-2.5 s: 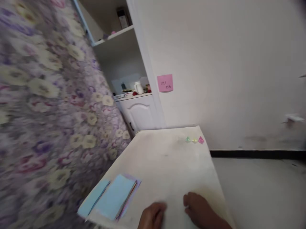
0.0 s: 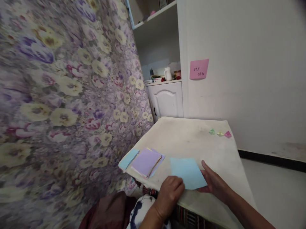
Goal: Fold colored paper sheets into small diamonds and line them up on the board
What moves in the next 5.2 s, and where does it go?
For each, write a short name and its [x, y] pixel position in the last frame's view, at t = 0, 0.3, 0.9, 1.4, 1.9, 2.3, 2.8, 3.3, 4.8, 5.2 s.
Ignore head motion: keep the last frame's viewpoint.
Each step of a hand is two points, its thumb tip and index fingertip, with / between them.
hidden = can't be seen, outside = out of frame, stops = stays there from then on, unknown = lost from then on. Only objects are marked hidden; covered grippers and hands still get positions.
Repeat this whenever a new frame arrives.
light blue square paper sheet: [187, 173] [192, 174] [198, 167] [200, 156] [201, 154] [205, 153] [202, 153] [200, 152] [204, 164] [203, 161]
left hand: [185, 189]/[187, 188] [185, 191]/[188, 191] [183, 165]/[185, 164] [186, 152]/[184, 158] [188, 152]/[181, 146] [197, 158]/[192, 149] [193, 158]/[190, 152] [192, 156]/[192, 156] [189, 154]/[190, 154] [194, 158]/[192, 153]
right hand: [201, 164]/[193, 175] [198, 173]/[194, 172] [207, 165]/[200, 162] [210, 155]/[208, 156] [212, 153]/[215, 158] [216, 151]/[215, 154] [212, 155]/[213, 144] [213, 157]/[210, 153] [212, 158]/[212, 159] [213, 156]/[213, 156]

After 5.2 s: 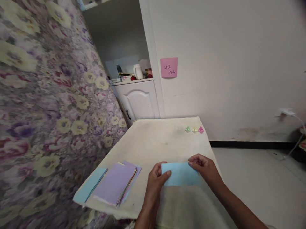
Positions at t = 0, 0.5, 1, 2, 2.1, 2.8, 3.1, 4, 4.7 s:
light blue square paper sheet: [180, 174] [182, 183] [182, 183] [185, 189] [184, 186] [178, 166] [175, 165] [169, 165] [171, 164]
left hand: [170, 171]/[168, 164] [176, 177]/[173, 171] [167, 169]/[165, 166] [185, 182]/[186, 181] [184, 182]/[183, 183] [164, 165]/[165, 166] [175, 169]/[178, 175] [172, 167]/[173, 174] [175, 170]/[181, 180]
right hand: [189, 163]/[190, 163] [186, 181]/[185, 178] [184, 183]/[184, 178] [182, 174]/[188, 176] [183, 171]/[189, 173] [188, 164]/[188, 165] [185, 164]/[185, 166] [191, 168]/[185, 160] [187, 171]/[185, 172]

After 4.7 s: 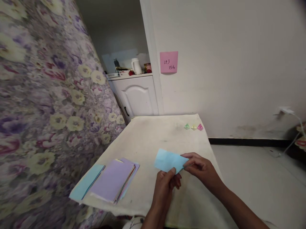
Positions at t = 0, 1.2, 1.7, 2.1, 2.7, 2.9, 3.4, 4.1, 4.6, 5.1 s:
light blue square paper sheet: [170, 162] [173, 162] [170, 161] [169, 160] [175, 162] [177, 161] [179, 158] [175, 160] [176, 161] [176, 167]
left hand: [175, 167]/[181, 177] [176, 167]/[179, 177] [176, 167]/[177, 177] [173, 165]/[174, 174] [179, 169]/[179, 178] [178, 169]/[177, 176] [171, 165]/[175, 172] [175, 168]/[171, 170] [169, 167]/[170, 168] [168, 167]/[166, 170]
right hand: [187, 168]/[185, 169] [186, 163]/[188, 157] [182, 169]/[183, 164] [186, 167]/[186, 161] [183, 172]/[186, 173] [184, 171]/[188, 173] [186, 168]/[190, 171] [180, 174]/[182, 176] [182, 170]/[183, 173] [183, 175]/[184, 176]

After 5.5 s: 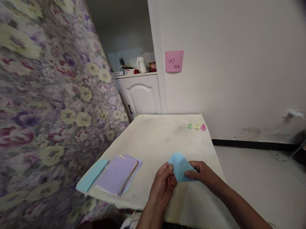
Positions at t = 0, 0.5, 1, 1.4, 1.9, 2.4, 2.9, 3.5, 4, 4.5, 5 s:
light blue square paper sheet: [181, 167] [184, 172] [184, 173] [183, 170] [184, 172] [187, 177] [187, 178] [188, 180] [188, 182] [185, 178] [185, 180]
left hand: [174, 164]/[175, 166] [178, 165]/[178, 162] [182, 168]/[185, 169] [179, 164]/[181, 168] [180, 166]/[181, 168] [179, 167]/[179, 168] [177, 167]/[176, 164] [179, 175]/[177, 174] [177, 176]/[175, 176] [183, 173]/[183, 173] [179, 170]/[177, 177]
right hand: [187, 173]/[186, 176] [184, 175]/[183, 178] [188, 177]/[191, 181] [187, 170]/[191, 172] [188, 170]/[188, 171] [187, 173]/[190, 175] [187, 174]/[191, 176] [188, 176]/[190, 177] stops

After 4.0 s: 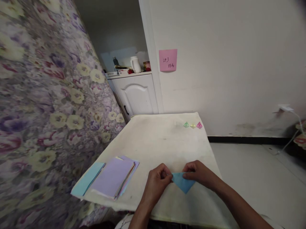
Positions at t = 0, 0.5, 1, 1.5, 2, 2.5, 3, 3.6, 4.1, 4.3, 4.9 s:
light blue square paper sheet: [184, 181] [181, 178] [180, 179] [180, 180] [181, 172] [182, 171] [181, 187] outside outside outside outside
left hand: [172, 176]/[171, 176] [179, 173]/[179, 173] [174, 169]/[172, 177] [169, 166]/[169, 173] [184, 177]/[183, 177] [184, 178]/[181, 186] [184, 201]/[182, 210] outside outside outside unknown
right hand: [184, 177]/[184, 178] [182, 173]/[184, 175] [181, 175]/[185, 177] [181, 177]/[185, 178] [182, 170]/[185, 172] [183, 166]/[186, 170] [182, 181]/[186, 185] outside unknown

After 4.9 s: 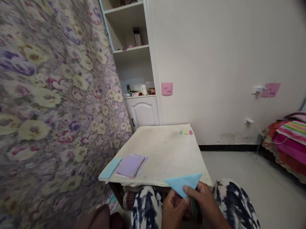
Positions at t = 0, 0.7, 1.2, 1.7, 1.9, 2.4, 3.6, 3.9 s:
light blue square paper sheet: [184, 184] [182, 187] [181, 184] [175, 185] [176, 185] [174, 186] [175, 188] [176, 191]
left hand: [191, 199]/[188, 192] [189, 190]/[189, 196] [188, 188]/[186, 191] [181, 188]/[179, 191] [182, 188]/[180, 191] [181, 188]/[179, 193] [181, 192]/[181, 195] [181, 194]/[182, 194]
right hand: [185, 187]/[185, 192] [185, 188]/[182, 185] [184, 185]/[184, 184] [189, 185]/[185, 180] [189, 184]/[184, 182] [190, 186]/[185, 186] [188, 191]/[179, 191] [186, 193]/[179, 195]

